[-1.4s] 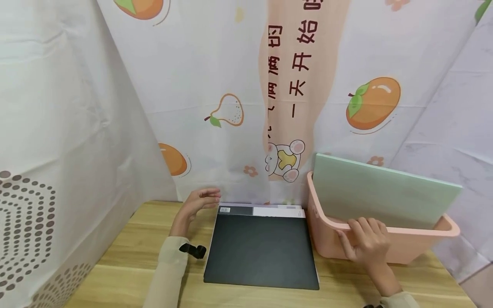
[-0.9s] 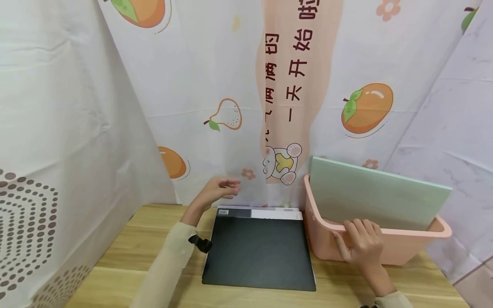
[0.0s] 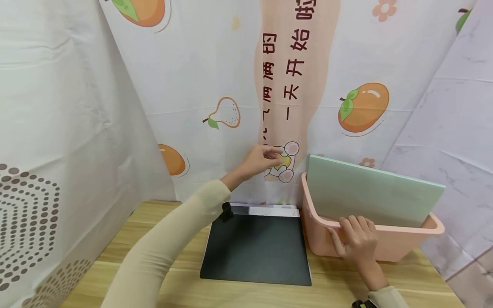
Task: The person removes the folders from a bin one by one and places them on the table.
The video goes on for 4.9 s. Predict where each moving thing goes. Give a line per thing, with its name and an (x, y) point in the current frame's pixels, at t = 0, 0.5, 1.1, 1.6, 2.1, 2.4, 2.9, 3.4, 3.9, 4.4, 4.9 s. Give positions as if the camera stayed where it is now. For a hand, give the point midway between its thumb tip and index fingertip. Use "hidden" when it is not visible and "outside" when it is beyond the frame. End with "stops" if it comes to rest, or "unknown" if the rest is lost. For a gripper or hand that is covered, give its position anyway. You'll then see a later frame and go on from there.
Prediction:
left hand: (281, 158) (295, 155) (306, 159) (310, 160) (311, 160) (310, 162) (313, 164) (313, 168) (314, 170) (315, 169) (318, 166)

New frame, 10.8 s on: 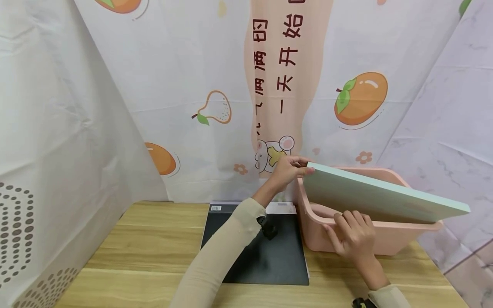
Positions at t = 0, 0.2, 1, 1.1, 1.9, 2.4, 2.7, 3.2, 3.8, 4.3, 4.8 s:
mint green folder: (375, 200) (377, 198) (381, 198) (380, 198) (380, 197) (382, 195) (386, 193) (388, 192) (389, 183) (362, 163) (326, 155)
left hand: (315, 167) (314, 164) (318, 163) (319, 163) (326, 161) (328, 157) (331, 153) (330, 154) (320, 140) (295, 118) (265, 120)

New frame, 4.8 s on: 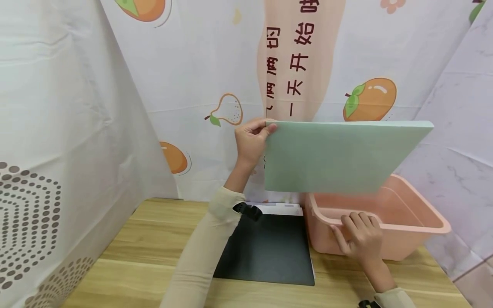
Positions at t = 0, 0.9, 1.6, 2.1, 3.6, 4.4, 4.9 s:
mint green folder: (334, 157) (312, 155) (286, 158) (267, 164) (241, 185) (245, 202) (254, 210)
left hand: (276, 123) (240, 139) (218, 148) (201, 153) (175, 163) (186, 160) (198, 162)

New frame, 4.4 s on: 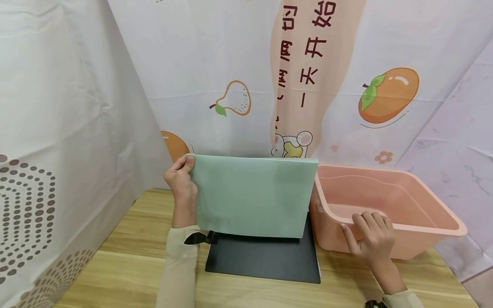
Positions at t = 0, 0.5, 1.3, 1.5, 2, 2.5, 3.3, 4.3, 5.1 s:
mint green folder: (252, 198) (261, 206) (261, 203) (261, 204) (261, 206) (261, 208) (262, 209) (262, 210) (262, 214)
left hand: (190, 152) (203, 155) (210, 162) (209, 164) (209, 166) (210, 168) (211, 168) (209, 169) (211, 175)

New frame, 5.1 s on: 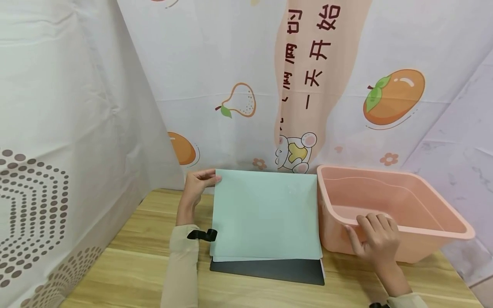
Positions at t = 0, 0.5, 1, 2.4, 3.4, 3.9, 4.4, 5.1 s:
mint green folder: (267, 215) (267, 216) (268, 218) (268, 219) (268, 221) (269, 224) (269, 227) (270, 228)
left hand: (216, 175) (218, 176) (219, 178) (221, 177) (222, 179) (223, 180) (224, 183) (226, 185)

